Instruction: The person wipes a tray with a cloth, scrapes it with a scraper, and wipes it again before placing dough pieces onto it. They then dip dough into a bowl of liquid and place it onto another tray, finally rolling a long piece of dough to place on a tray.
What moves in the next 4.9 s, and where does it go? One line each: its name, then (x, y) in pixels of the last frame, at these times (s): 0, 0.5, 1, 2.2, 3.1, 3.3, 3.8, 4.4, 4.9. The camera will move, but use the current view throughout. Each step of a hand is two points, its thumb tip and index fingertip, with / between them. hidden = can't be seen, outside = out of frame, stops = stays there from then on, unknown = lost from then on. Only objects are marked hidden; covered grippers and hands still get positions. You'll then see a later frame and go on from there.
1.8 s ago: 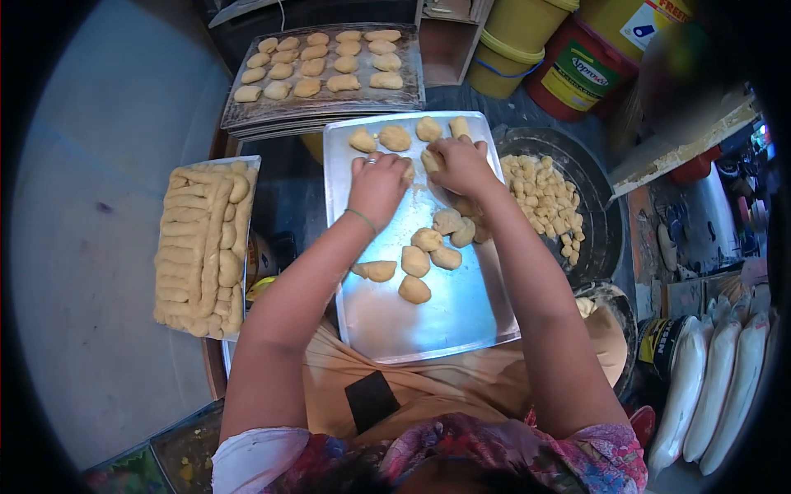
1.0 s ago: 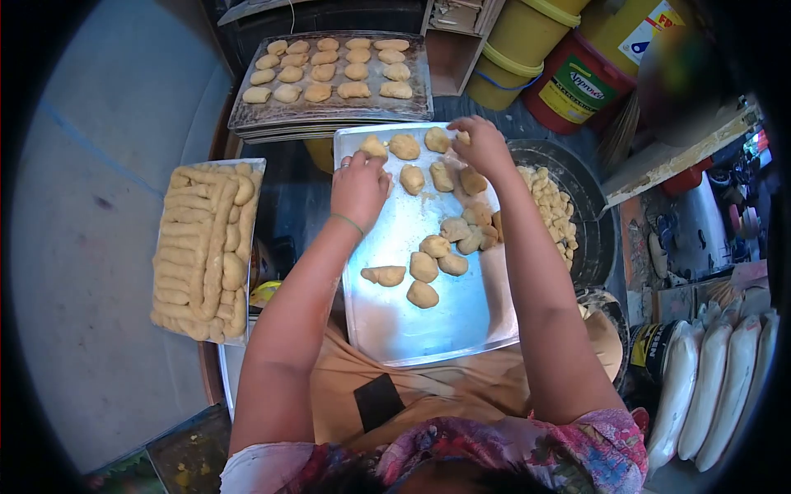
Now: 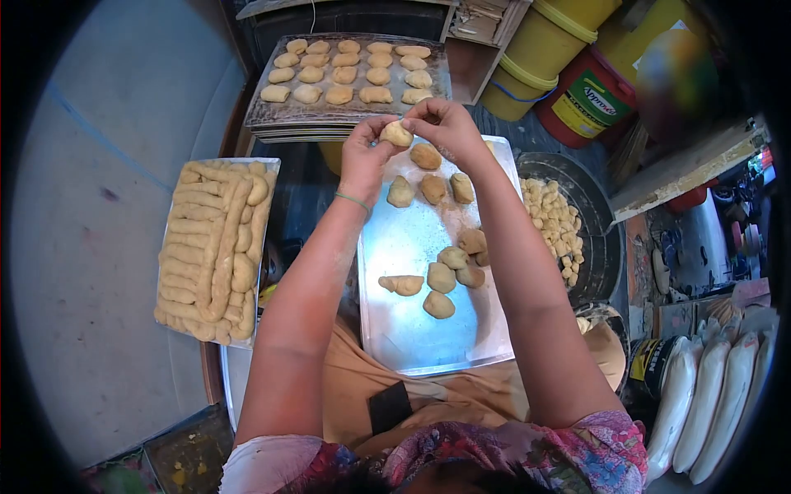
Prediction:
small rolled dough piece: (395, 135) (394, 132) (395, 119) (392, 152) stops
long tapered dough piece: (402, 284) (402, 284) (402, 284) (402, 284) (403, 232) (405, 231) (404, 227) stops
round dough piece: (452, 257) (452, 257) (452, 257) (452, 257) (471, 269) (452, 234) (444, 234) stops
plump dough piece: (441, 278) (441, 278) (441, 278) (441, 278) (441, 278) (441, 278) (441, 278) (441, 278) (412, 280)
round creased dough piece: (448, 260) (448, 260) (448, 260) (448, 260) (448, 260) (448, 260) hidden hidden (453, 278)
left hand: (395, 140)/(396, 120) (393, 135)/(396, 119) (390, 142)/(377, 131) (431, 201)/(433, 180) (412, 245)/(408, 215) (413, 245)/(414, 219) (443, 249)/(452, 230) (454, 269)/(451, 253) (419, 280)/(405, 266)
right hand: (406, 123)/(407, 120) (402, 148)/(404, 135) (399, 121)/(397, 112) (488, 188)/(497, 170) (474, 271)/(478, 257) (457, 242)/(467, 224) (475, 234)/(482, 220) (504, 225)/(515, 221) (463, 287)/(468, 279)

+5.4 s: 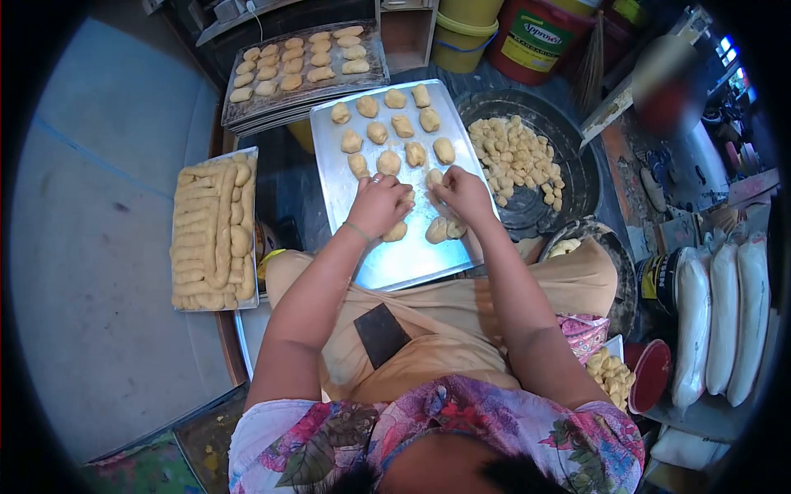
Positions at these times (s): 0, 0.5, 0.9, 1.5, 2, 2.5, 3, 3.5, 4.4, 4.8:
oval dough piece: (394, 231) (394, 231) (394, 231) (394, 231) (386, 239) (378, 247) stops
large round dough piece: (438, 230) (438, 230) (446, 198) (460, 176) (454, 185) stops
oblong dough piece: (456, 227) (456, 227) (456, 227) (456, 227) (454, 227) (410, 233) stops
left hand: (410, 206)/(408, 188) (410, 193)/(401, 182) (406, 194)/(401, 181) (412, 208)/(416, 182) (408, 228)/(417, 216) (393, 254)/(376, 241) (390, 241)/(378, 230) (378, 217)/(377, 212) (370, 212)/(367, 206) (387, 220)/(383, 214)
right hand: (434, 196)/(445, 189) (433, 206)/(434, 185) (452, 203)/(452, 188) (459, 184)/(461, 173) (461, 224)/(453, 205) (401, 240)/(417, 225) (451, 194)/(457, 185) (494, 188)/(498, 187) (481, 178)/(484, 167) (501, 174)/(499, 171)

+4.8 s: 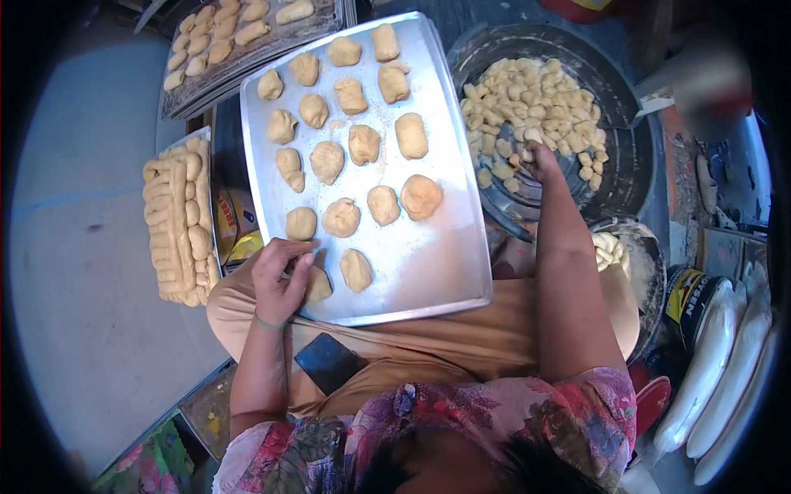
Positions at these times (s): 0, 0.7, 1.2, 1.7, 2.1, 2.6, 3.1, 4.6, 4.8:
round creased dough piece: (341, 217) (341, 217) (341, 217) (341, 217) (341, 217) (340, 219) (332, 233) hidden (317, 259)
large round dough piece: (421, 196) (421, 196) (421, 196) (421, 196) (421, 196) (410, 201) (404, 210) stops
left hand: (313, 259)/(309, 249) (376, 306)/(370, 284) (403, 305)/(390, 282) (331, 298)/(315, 277) (357, 305)/(349, 276) (338, 242)/(340, 217) (331, 245)/(313, 221) (339, 180)/(330, 157) (334, 171)/(328, 145)
right hand: (524, 142)/(523, 135) (409, 300)/(424, 271) (429, 291)/(427, 267) (414, 299)/(396, 272) (396, 290)/(384, 250) (408, 232)/(399, 191) (396, 231)/(390, 198) (400, 170)/(406, 120) (400, 169)/(404, 122)

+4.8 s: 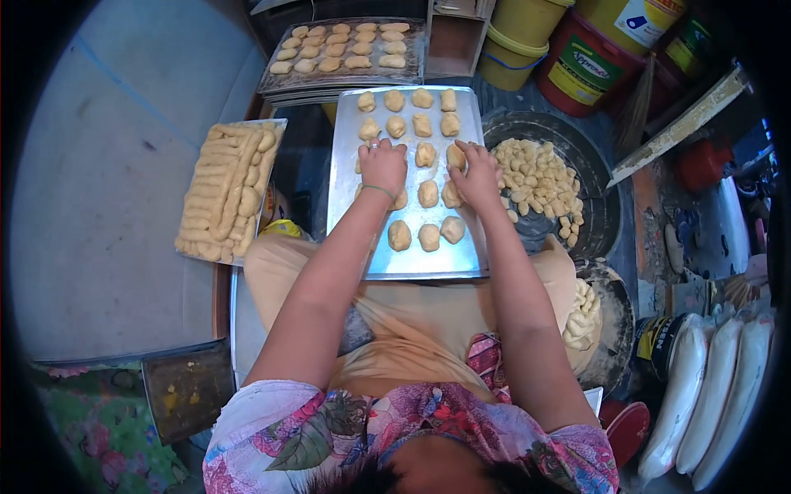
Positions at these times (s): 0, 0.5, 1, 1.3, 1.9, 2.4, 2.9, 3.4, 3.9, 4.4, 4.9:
left hand: (404, 165)/(404, 149) (422, 165)/(426, 149) (427, 202)/(427, 186) (420, 203)/(421, 183) (379, 201)/(373, 180) (398, 218)/(397, 194) (385, 255)/(383, 227) (368, 208)/(358, 185) (364, 185)/(354, 162) (371, 154)/(360, 143) (372, 134)/(365, 118)
right hand: (450, 170)/(459, 142) (443, 169)/(444, 146) (447, 178)/(454, 157) (454, 209)/(453, 183) (456, 203)/(457, 184) (457, 217)/(455, 198) (442, 247)/(437, 224) (456, 246)/(449, 228) (458, 234)/(455, 218) (463, 220)/(462, 203) (464, 208)/(459, 191)

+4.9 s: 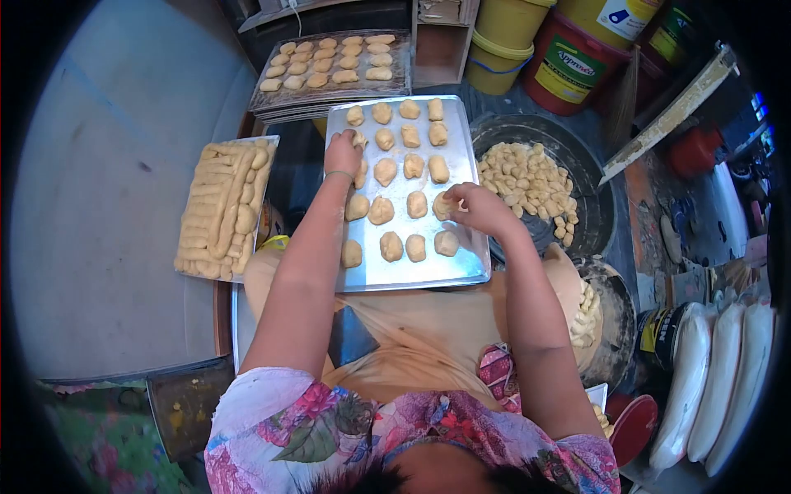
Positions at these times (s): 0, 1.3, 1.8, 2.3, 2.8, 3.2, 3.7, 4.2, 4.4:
metal tray heaped with cut dough: (599, 411) (599, 411) (599, 411) (599, 411) (599, 411) (599, 411) (546, 444) stops
left hand: (362, 147)/(355, 132) (240, 383)/(244, 382) (216, 327)/(200, 326) (196, 281)/(180, 265) (371, 255)/(372, 219) (598, 368)/(605, 349) (572, 400)/(558, 401) (587, 400)/(569, 406) (586, 401)/(567, 398)
right hand: (456, 216)/(450, 198) (269, 381)/(250, 365) (311, 341)/(291, 311) (556, 280)/(558, 249) (606, 333)/(612, 309) (651, 438)/(660, 439) outside stops

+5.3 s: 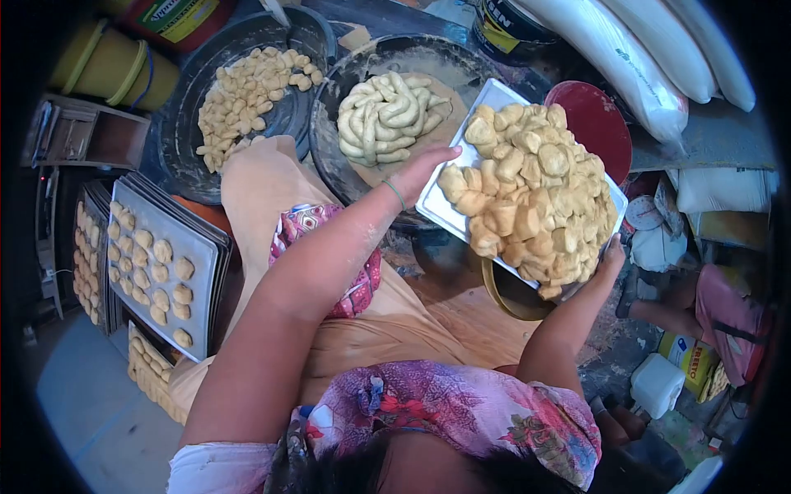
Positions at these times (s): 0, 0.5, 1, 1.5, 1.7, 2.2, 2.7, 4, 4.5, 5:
metal tray heaped with cut dough: (525, 191) (545, 175) (558, 153) (566, 134) (572, 131) stops
yellow bucket of breadcrumbs: (519, 287) (519, 287) (519, 287) (519, 287) (519, 287) (532, 257) (532, 255) (476, 188) stops
left hand: (459, 150)/(472, 157) (471, 168)/(477, 178) (481, 149)/(479, 132) (457, 144)/(457, 130) (444, 163)/(443, 150) (409, 198)/(408, 181) (400, 182)/(398, 165) (350, 127)/(346, 126) (343, 118)/(341, 117) (349, 114)/(344, 117)
right hand: (619, 233)/(609, 234) (631, 205)/(622, 208) (639, 197)/(630, 202) (642, 182)/(636, 189) (660, 199)/(655, 198) (513, 246)/(516, 252) (505, 217)/(493, 216) (398, 82)/(402, 83) (369, 133)/(381, 124) (383, 109)/(391, 106)

